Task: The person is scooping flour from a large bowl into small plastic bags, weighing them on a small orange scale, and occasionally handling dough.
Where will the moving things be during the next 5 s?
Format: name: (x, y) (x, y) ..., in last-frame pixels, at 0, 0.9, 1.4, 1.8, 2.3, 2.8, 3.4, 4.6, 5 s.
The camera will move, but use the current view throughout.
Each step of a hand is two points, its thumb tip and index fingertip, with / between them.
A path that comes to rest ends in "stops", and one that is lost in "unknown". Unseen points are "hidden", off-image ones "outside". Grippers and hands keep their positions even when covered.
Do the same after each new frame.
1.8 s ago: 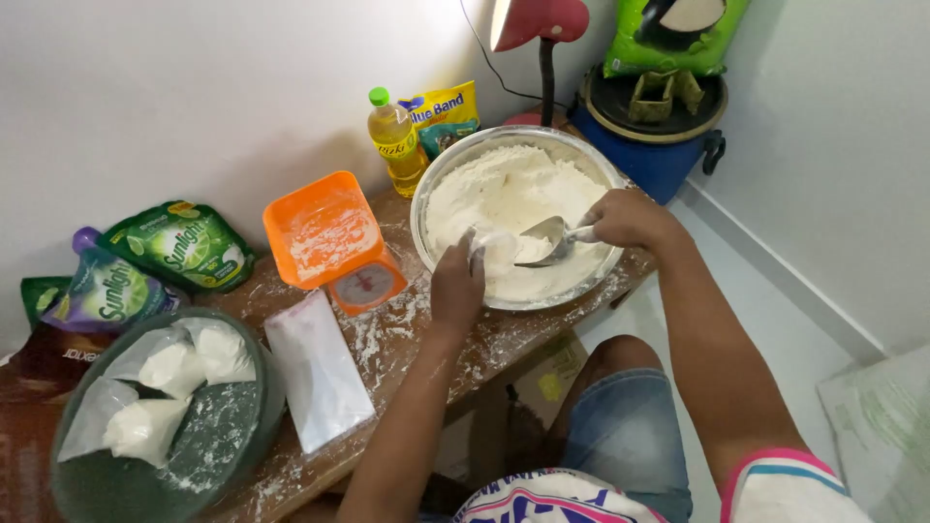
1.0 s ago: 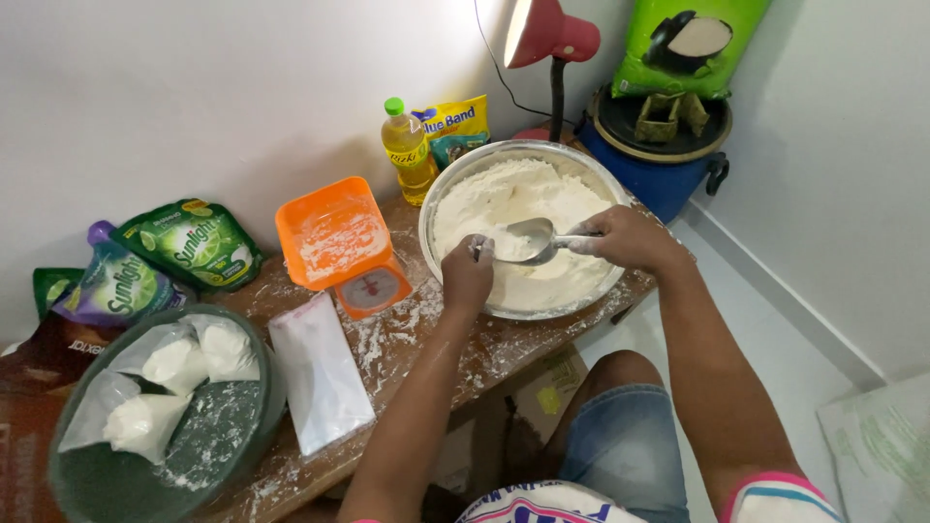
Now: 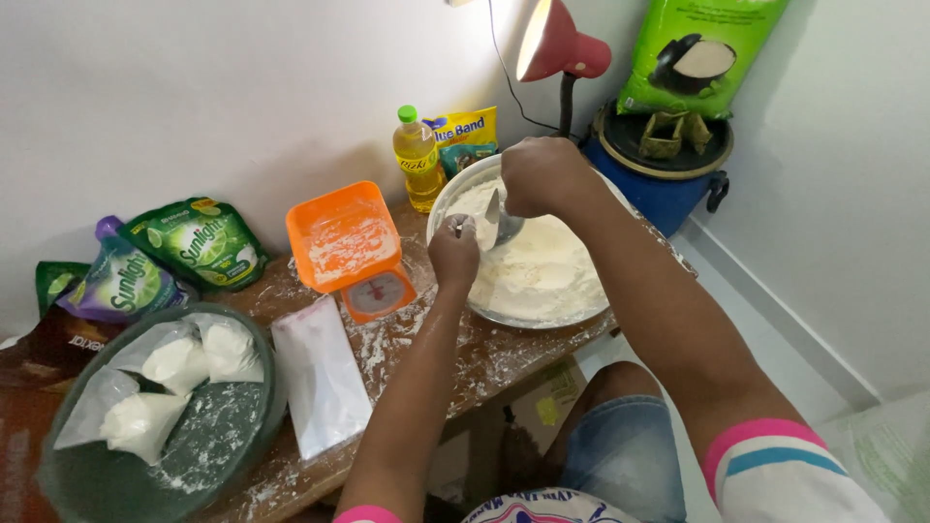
metal flour scoop: (503, 222) (553, 226) (526, 241) stops
small clear plastic bag of flour: (481, 235) (488, 239) (492, 246) (478, 241) (466, 227) (472, 221) (458, 165) (328, 203) (330, 209)
left hand: (469, 225)/(470, 222) (465, 226)/(465, 224) (476, 230)/(475, 230) (486, 248)/(462, 240) (438, 221)/(436, 219) (437, 214)/(435, 214) (415, 142)/(414, 143) (288, 193)/(287, 194) (299, 195)/(289, 200)
right hand: (519, 195)/(518, 194) (577, 233)/(576, 230) (537, 237)/(533, 232) (493, 225)/(491, 219) (484, 221)/(488, 208) (497, 217)/(494, 208) (482, 125)/(480, 127) (344, 169)/(346, 172) (342, 177)/(347, 173)

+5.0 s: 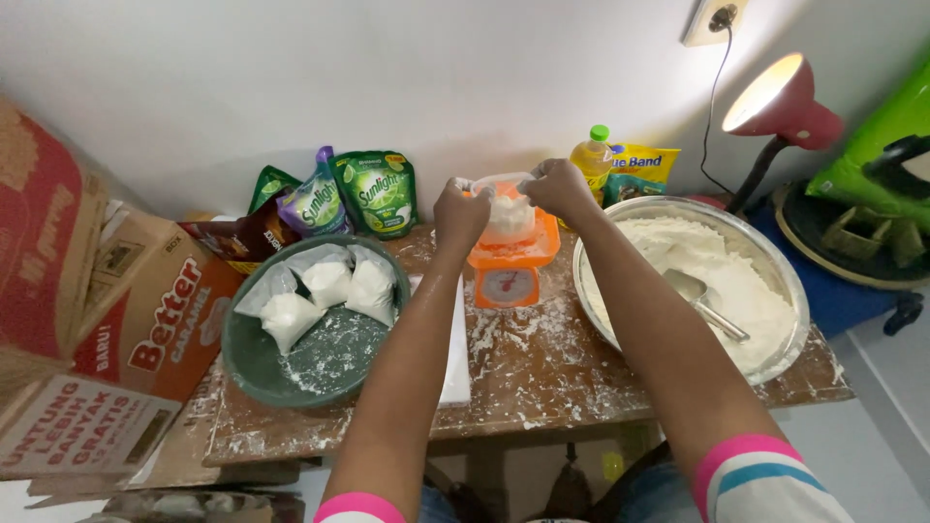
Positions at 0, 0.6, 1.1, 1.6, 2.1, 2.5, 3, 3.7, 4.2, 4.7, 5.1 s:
small clear plastic bag of flour: (507, 212) (508, 212) (510, 215) (509, 214) (512, 212) (512, 185) (636, 200) (651, 291) (657, 312) stops
left hand: (492, 192)/(477, 193) (490, 195)/(481, 197) (492, 197)/(483, 199) (490, 197)/(483, 200) (486, 188)/(485, 191) (483, 152)/(480, 156) (605, 159)/(610, 174) (632, 291)/(626, 281) (645, 315)/(634, 301) (642, 307)/(639, 296) (645, 309)/(642, 299)
right hand: (527, 186)/(529, 184) (527, 188)/(530, 188) (532, 191)/(534, 188) (532, 193)/(530, 193) (534, 188)/(533, 193) (540, 158)/(535, 164) (673, 166)/(670, 181) (666, 278)/(663, 274) (672, 306)/(673, 299) (718, 323)/(719, 308) (712, 324)/(712, 322)

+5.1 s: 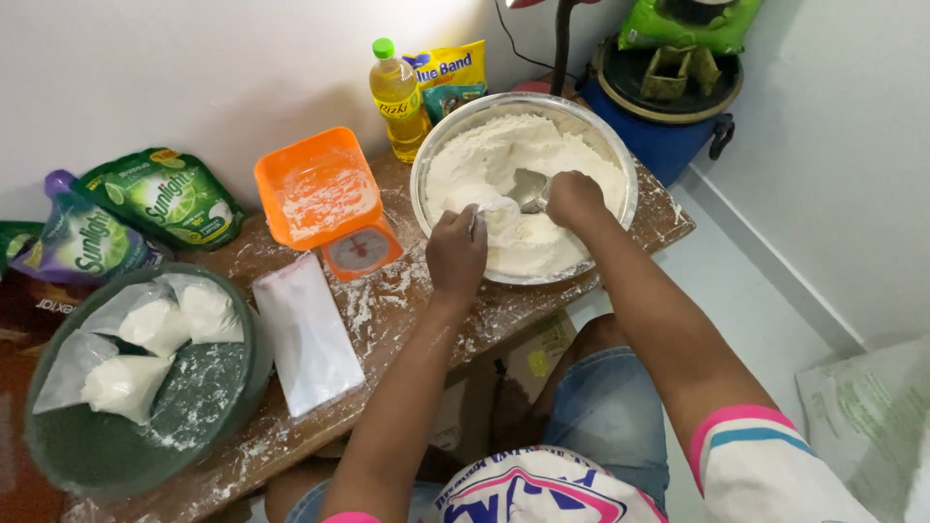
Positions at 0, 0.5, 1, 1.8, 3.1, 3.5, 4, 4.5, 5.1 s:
metal flour scoop: (530, 190) (531, 190) (577, 200) (551, 181) (470, 185) (480, 175) (530, 207) (521, 215) (521, 215)
small clear plastic bag of flour: (498, 221) (499, 223) (504, 223) (482, 198) (483, 205) (480, 203) (482, 205) (481, 204) (482, 185)
left hand: (480, 219)/(477, 209) (479, 225)/(476, 213) (485, 218)/(478, 206) (458, 174)/(461, 173) (462, 181)/(464, 181) (458, 181)/(460, 181) (458, 184)/(460, 183) (459, 180)/(461, 178) (444, 176)/(448, 175)
right hand: (557, 206)/(558, 204) (555, 203)/(559, 206) (603, 199)/(616, 192) (595, 186)/(595, 175) (525, 178)/(523, 192) (538, 170)/(533, 181) (560, 225)/(566, 218) (500, 199)/(498, 201) (508, 168)/(506, 172)

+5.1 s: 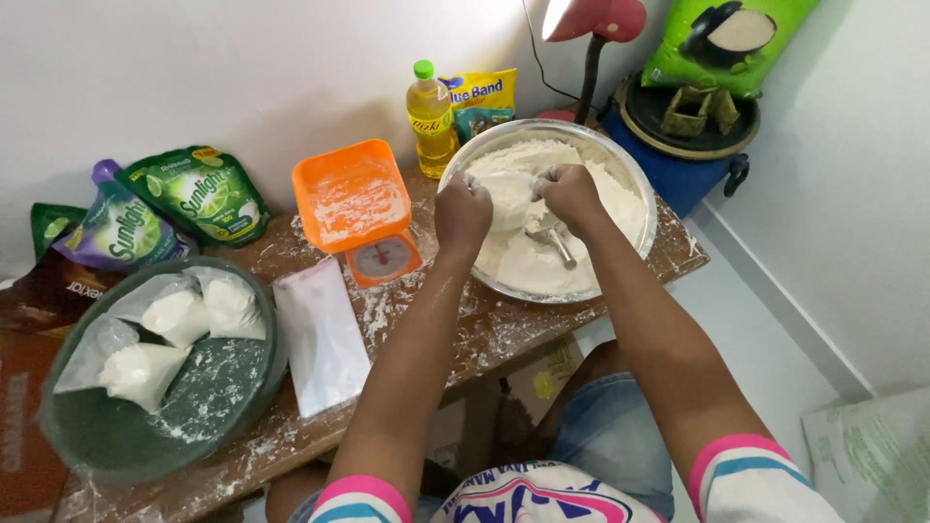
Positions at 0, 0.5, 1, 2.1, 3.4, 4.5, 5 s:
small clear plastic bag of flour: (509, 200) (509, 199) (507, 156) (328, 151) (342, 173) (340, 174) (380, 265)
left hand: (473, 189)/(476, 189) (482, 180)/(483, 189) (471, 125)/(470, 128) (281, 125)/(290, 131) (305, 156)/(310, 167) (288, 149)/(300, 147) (332, 241)/(338, 233)
right hand: (535, 186)/(531, 190) (529, 199)/(529, 191) (538, 120)/(534, 125) (354, 110)/(348, 109) (356, 134)/(359, 140) (366, 130)/(359, 132) (395, 219)/(400, 226)

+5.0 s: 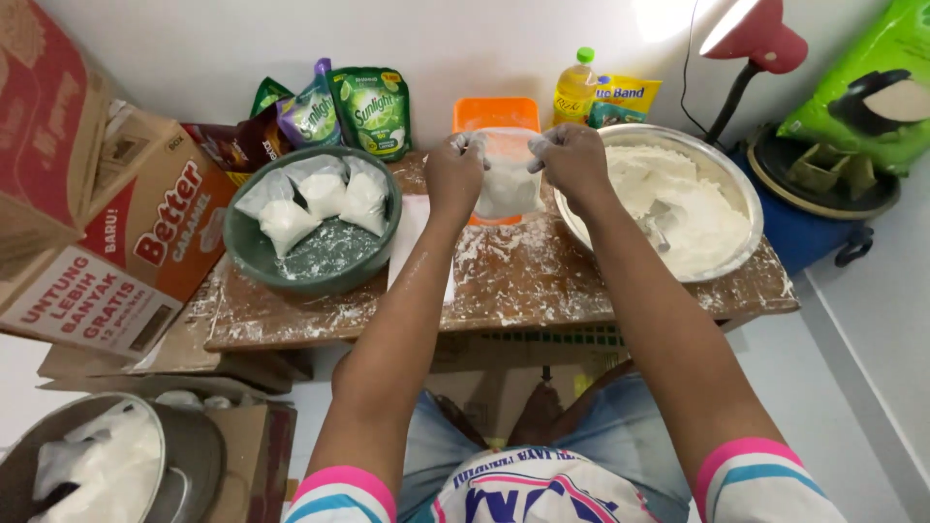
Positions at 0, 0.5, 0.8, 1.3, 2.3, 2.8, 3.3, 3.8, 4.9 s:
small clear plastic bag of flour: (507, 177) (511, 216) (507, 245) (505, 270) stops
left hand: (480, 143)/(483, 143) (479, 190)/(483, 193) (484, 235)/(486, 225) (478, 260)/(480, 250) (481, 263)/(473, 254) (488, 258)/(477, 253) (472, 250)/(461, 232) (467, 249)/(465, 237) (481, 251)/(483, 236)
right hand: (535, 140)/(535, 150) (540, 189)/(534, 191) (532, 226)/(529, 225) (526, 250)/(521, 255) (522, 251)/(527, 251) (522, 250)/(529, 242) (528, 245)/(540, 238) (528, 238)/(536, 232) (524, 253)/(533, 223)

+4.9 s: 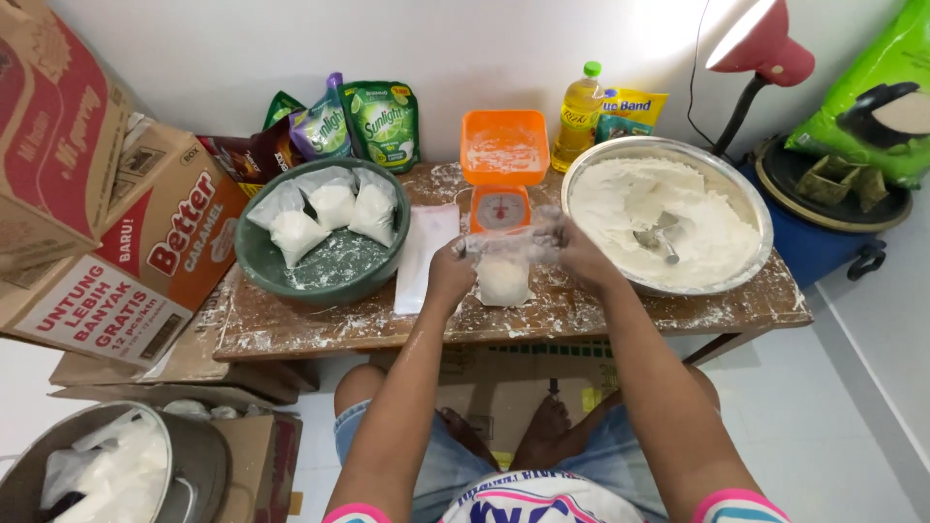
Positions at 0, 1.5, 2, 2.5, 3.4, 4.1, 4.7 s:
small clear plastic bag of flour: (503, 273) (503, 283) (501, 286) (500, 284) (500, 287) (490, 260) (447, 175)
left hand: (485, 255)/(487, 241) (474, 285)/(480, 281) (481, 272)/(477, 267) (474, 265)/(478, 260) (474, 274)/(474, 265) (462, 237)/(468, 233) (402, 143)/(411, 150)
right hand: (527, 257)/(537, 227) (519, 291)/(519, 258) (528, 275)/(524, 270) (530, 269)/(527, 266) (532, 276)/(524, 264) (515, 240)/(513, 239) (477, 135)/(473, 144)

